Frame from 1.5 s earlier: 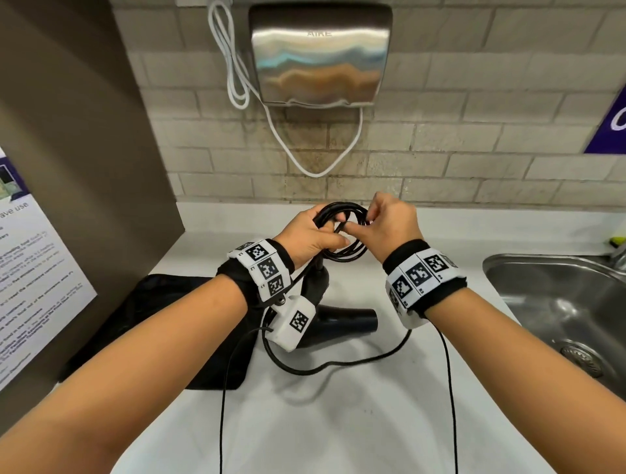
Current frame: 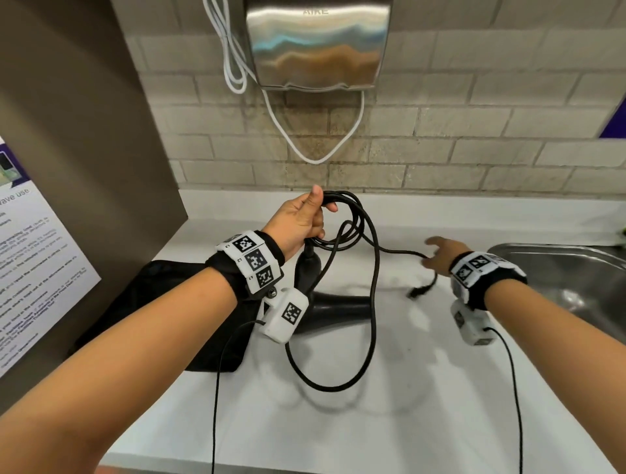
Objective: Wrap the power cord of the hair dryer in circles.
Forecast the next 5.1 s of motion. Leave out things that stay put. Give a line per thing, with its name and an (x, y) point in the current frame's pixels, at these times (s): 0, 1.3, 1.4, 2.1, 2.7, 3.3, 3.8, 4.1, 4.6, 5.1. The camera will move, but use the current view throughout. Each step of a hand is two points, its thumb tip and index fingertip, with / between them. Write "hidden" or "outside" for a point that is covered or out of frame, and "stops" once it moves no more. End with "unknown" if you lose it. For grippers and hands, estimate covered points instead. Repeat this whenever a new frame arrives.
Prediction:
black hair dryer with power cord: (309, 276) (303, 273) (304, 273) (298, 277) (300, 279) (299, 271) (301, 272) (299, 269) (298, 266) (296, 264)
left hand: (316, 185)/(334, 211) (305, 178)/(324, 203) (303, 177)/(322, 202) (296, 176)/(314, 202) (289, 177)/(307, 203) (290, 173)/(309, 195) (301, 174)/(316, 196) (297, 174)/(315, 196) (296, 175)/(309, 193) (294, 171)/(308, 192)
right hand: (421, 254)/(426, 241) (353, 230)/(351, 191) (343, 233)/(338, 219) (328, 242)/(325, 213) (389, 252)/(393, 250) (317, 235)/(309, 227) (338, 230)/(327, 226) (333, 232)/(322, 231) (339, 214)/(330, 225) (340, 195)/(327, 194)

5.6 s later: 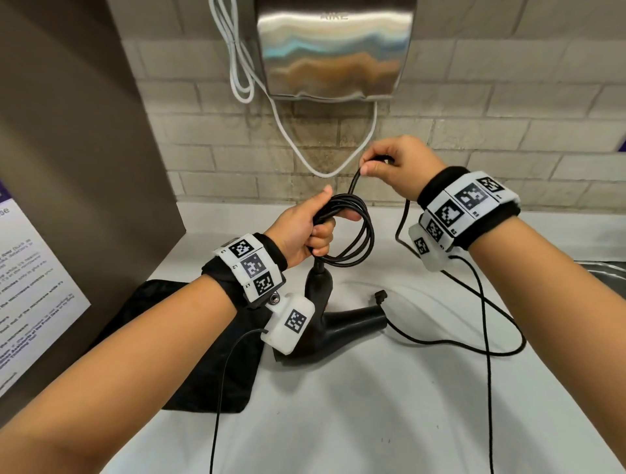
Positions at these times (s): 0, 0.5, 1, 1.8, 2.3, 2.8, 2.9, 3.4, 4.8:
black hair dryer with power cord: (318, 293) (315, 288) (314, 283) (313, 280) (313, 286) (320, 298) (322, 300) (323, 299) (332, 304)
left hand: (327, 183)/(358, 219) (328, 181)/(339, 209) (321, 176)/(340, 201) (339, 183)/(332, 197) (336, 196)/(325, 202) (347, 204)/(336, 214) (349, 205)/(336, 215) (346, 205)/(341, 213) (375, 217)/(366, 211)
right hand: (358, 165)/(356, 168) (343, 179)/(373, 172) (343, 189)/(356, 175) (337, 239)/(338, 188) (361, 245)/(346, 226) (405, 305)/(401, 301) (390, 312)/(379, 303) (413, 293)/(409, 279) (361, 236)/(357, 210)

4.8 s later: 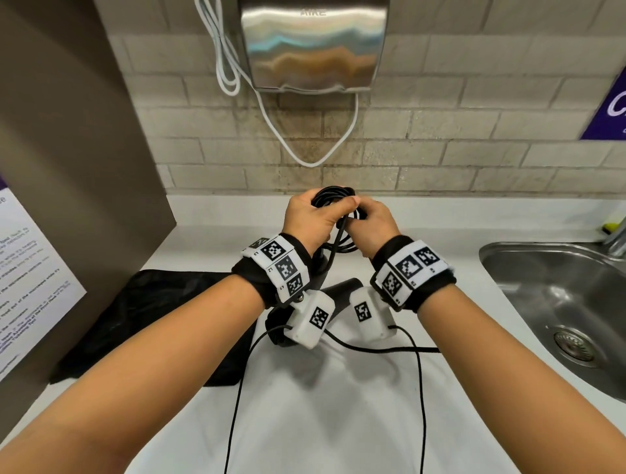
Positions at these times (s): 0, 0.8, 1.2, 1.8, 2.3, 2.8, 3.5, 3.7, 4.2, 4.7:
black hair dryer with power cord: (317, 279) (311, 283) (318, 281) (316, 282) (305, 275) (302, 276) (312, 278) (324, 292) (308, 272) (307, 270)
left hand: (354, 198)/(346, 192) (356, 211)/(352, 202) (366, 209)/(359, 198) (359, 202)/(351, 193) (340, 194)/(331, 184) (342, 202)/(336, 194) (357, 206)/(342, 205) (373, 220)/(362, 209) (344, 195)/(333, 194) (352, 198)/(340, 193)
right hand: (343, 216)/(339, 193) (356, 216)/(346, 215) (373, 202)/(361, 194) (377, 246)/(368, 246) (348, 243)/(361, 261) (351, 208)/(363, 193) (377, 224)/(363, 223) (368, 216)/(354, 190) (372, 221)/(364, 230) (346, 204)/(349, 204)

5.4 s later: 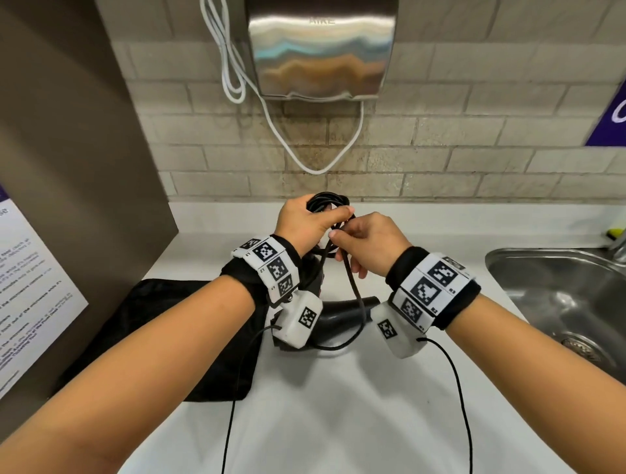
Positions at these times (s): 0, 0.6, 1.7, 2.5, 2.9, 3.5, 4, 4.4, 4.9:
black hair dryer with power cord: (310, 281) (309, 283) (307, 288) (306, 289) (312, 292) (311, 294) (315, 297) (318, 298) (311, 297)
left hand: (351, 209)/(339, 210) (345, 205)/(337, 205) (332, 202)/(323, 206) (332, 207)/(323, 212) (338, 208)/(330, 215) (337, 210)/(328, 216) (340, 206)/(333, 226) (338, 203)/(328, 219) (327, 206)/(321, 216)
right hand: (331, 231)/(333, 246) (347, 248)/(331, 231) (322, 264)/(306, 244) (373, 246)/(372, 244) (353, 257)/(349, 235) (352, 228)/(344, 226) (367, 216)/(357, 217) (344, 237)/(335, 242) (368, 239)/(365, 247)

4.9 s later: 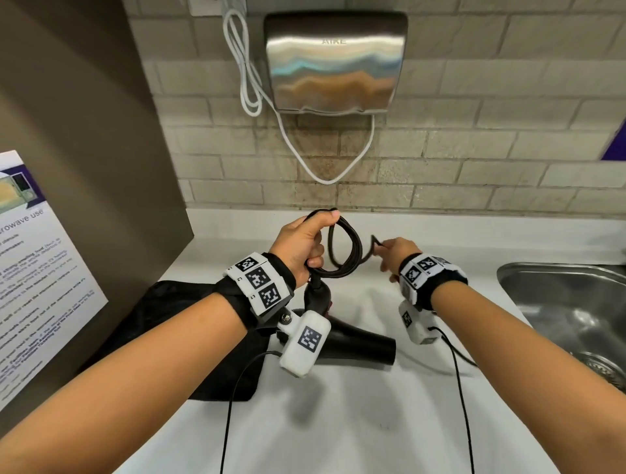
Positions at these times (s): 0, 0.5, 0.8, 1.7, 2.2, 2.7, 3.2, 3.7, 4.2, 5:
black hair dryer with power cord: (317, 302) (319, 297) (325, 296) (319, 282) (324, 284) (326, 284) (329, 286) (329, 285) (328, 283) (328, 271)
left hand: (335, 214)/(328, 223) (334, 208)/(333, 211) (326, 198)/(340, 206) (344, 195)/(337, 199) (344, 191)/(348, 199) (355, 199)/(364, 206) (356, 196)/(365, 208) (355, 204)/(346, 212) (362, 206)/(370, 211) (337, 179)/(348, 188)
right hand: (375, 247)/(373, 256) (360, 220)/(344, 210) (346, 219)/(356, 213) (353, 236)/(353, 243) (364, 199)/(357, 205) (364, 176)/(359, 177) (365, 192)/(369, 204) (345, 216)/(339, 225) (364, 181)/(362, 185) (336, 213)/(339, 198)

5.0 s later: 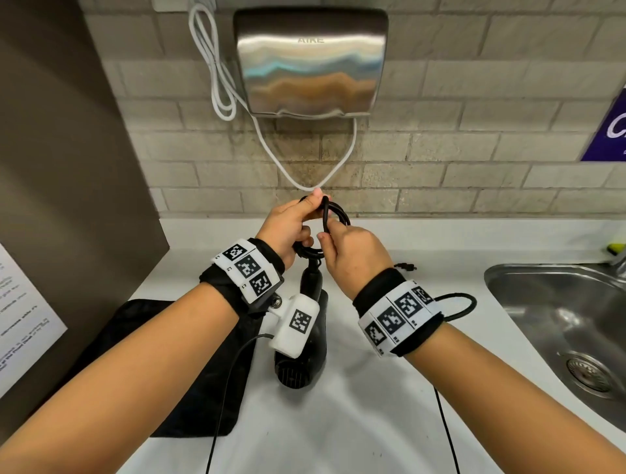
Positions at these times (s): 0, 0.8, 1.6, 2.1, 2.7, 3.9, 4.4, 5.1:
black hair dryer with power cord: (311, 290) (312, 297) (308, 300) (317, 300) (316, 296) (325, 296) stops
left hand: (318, 190)/(330, 199) (331, 211)/(326, 200) (313, 204)/(308, 206) (329, 205)/(326, 213) (328, 203)/(315, 215) (329, 201)/(317, 216) (348, 208)/(340, 221) (337, 205)/(331, 217)
right hand: (318, 227)/(320, 209) (333, 277)/(333, 243) (403, 276)/(399, 274) (409, 313)/(416, 307) (401, 273)/(394, 271) (362, 249)/(348, 247) (348, 241)/(367, 226) (346, 252)/(360, 246)

